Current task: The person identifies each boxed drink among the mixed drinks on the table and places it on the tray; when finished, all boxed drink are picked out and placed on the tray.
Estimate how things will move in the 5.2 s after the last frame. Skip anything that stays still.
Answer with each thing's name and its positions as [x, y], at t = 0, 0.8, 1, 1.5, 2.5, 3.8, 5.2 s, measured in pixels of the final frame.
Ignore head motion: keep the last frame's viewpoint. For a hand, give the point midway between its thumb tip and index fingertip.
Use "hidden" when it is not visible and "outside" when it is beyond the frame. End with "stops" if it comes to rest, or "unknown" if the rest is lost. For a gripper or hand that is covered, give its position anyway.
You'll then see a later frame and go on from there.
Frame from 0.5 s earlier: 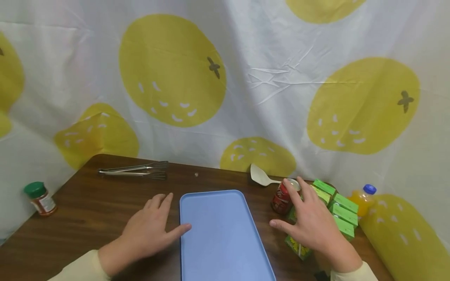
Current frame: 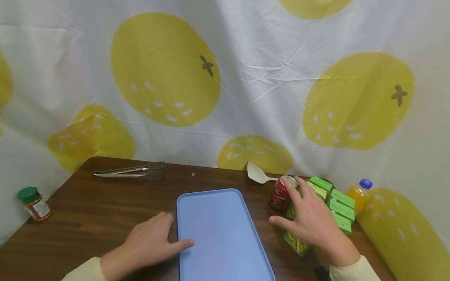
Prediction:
light blue plastic tray: [220, 237] [219, 237] [218, 237] [211, 237] [206, 237] stops
left hand: [188, 231] [187, 238] [186, 237] [179, 234] [174, 229] [176, 234] [173, 242]
right hand: [276, 194] [286, 188] [288, 188] [292, 189] [301, 194] stops

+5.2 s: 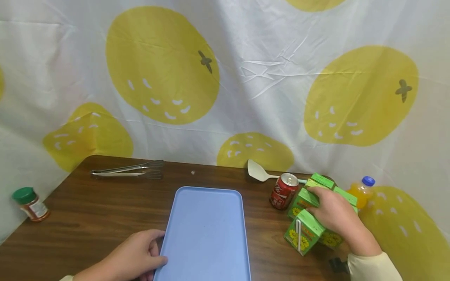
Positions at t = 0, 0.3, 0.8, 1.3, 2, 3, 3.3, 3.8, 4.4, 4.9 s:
green drink box with yellow flowers: [302, 203] [302, 203] [302, 200] [310, 193] [305, 186] [238, 191] [226, 190] [209, 188] [197, 187] [195, 188]
right hand: [304, 195] [302, 194] [302, 190] [310, 180] [307, 176] [244, 178] [231, 178] [214, 175] [200, 175] [197, 177]

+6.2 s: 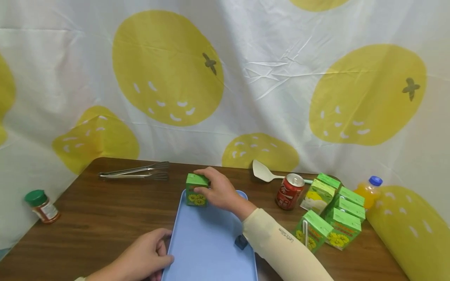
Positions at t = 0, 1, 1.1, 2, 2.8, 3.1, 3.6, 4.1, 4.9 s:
right hand: [199, 178] [203, 177] [205, 177] [230, 178] [269, 176] [282, 177] [300, 175] [308, 178] [310, 183]

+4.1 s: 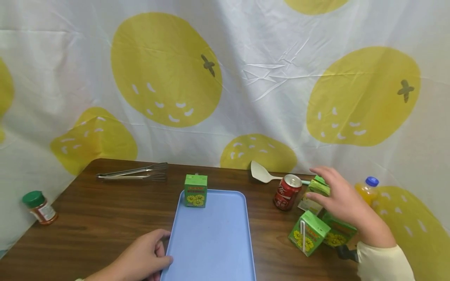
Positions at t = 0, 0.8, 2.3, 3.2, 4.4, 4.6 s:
right hand: [305, 179] [308, 184] [311, 189] stops

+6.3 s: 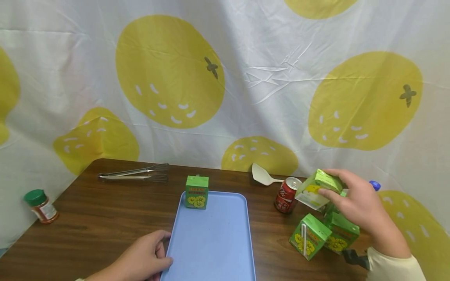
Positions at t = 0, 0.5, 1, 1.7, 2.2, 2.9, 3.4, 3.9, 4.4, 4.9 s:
lime green and white drink box: [317, 190] [304, 189] [284, 194] [247, 201] [222, 206] [201, 212] [196, 213] stops
right hand: [318, 178] [307, 179] [286, 183] [249, 189] [223, 194] [203, 200] [197, 200] [196, 200] [196, 200] [201, 201]

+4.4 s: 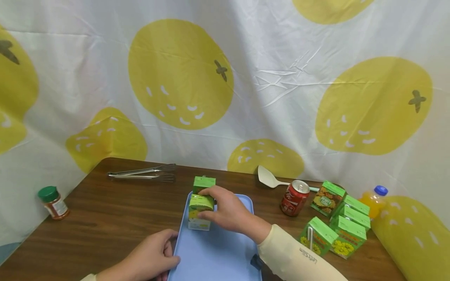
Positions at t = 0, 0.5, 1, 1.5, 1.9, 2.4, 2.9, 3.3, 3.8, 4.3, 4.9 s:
right hand: [203, 201] [208, 201] [227, 199] [258, 193] [278, 189] [300, 186] [314, 183] [317, 182] [318, 183] [319, 185] [319, 187]

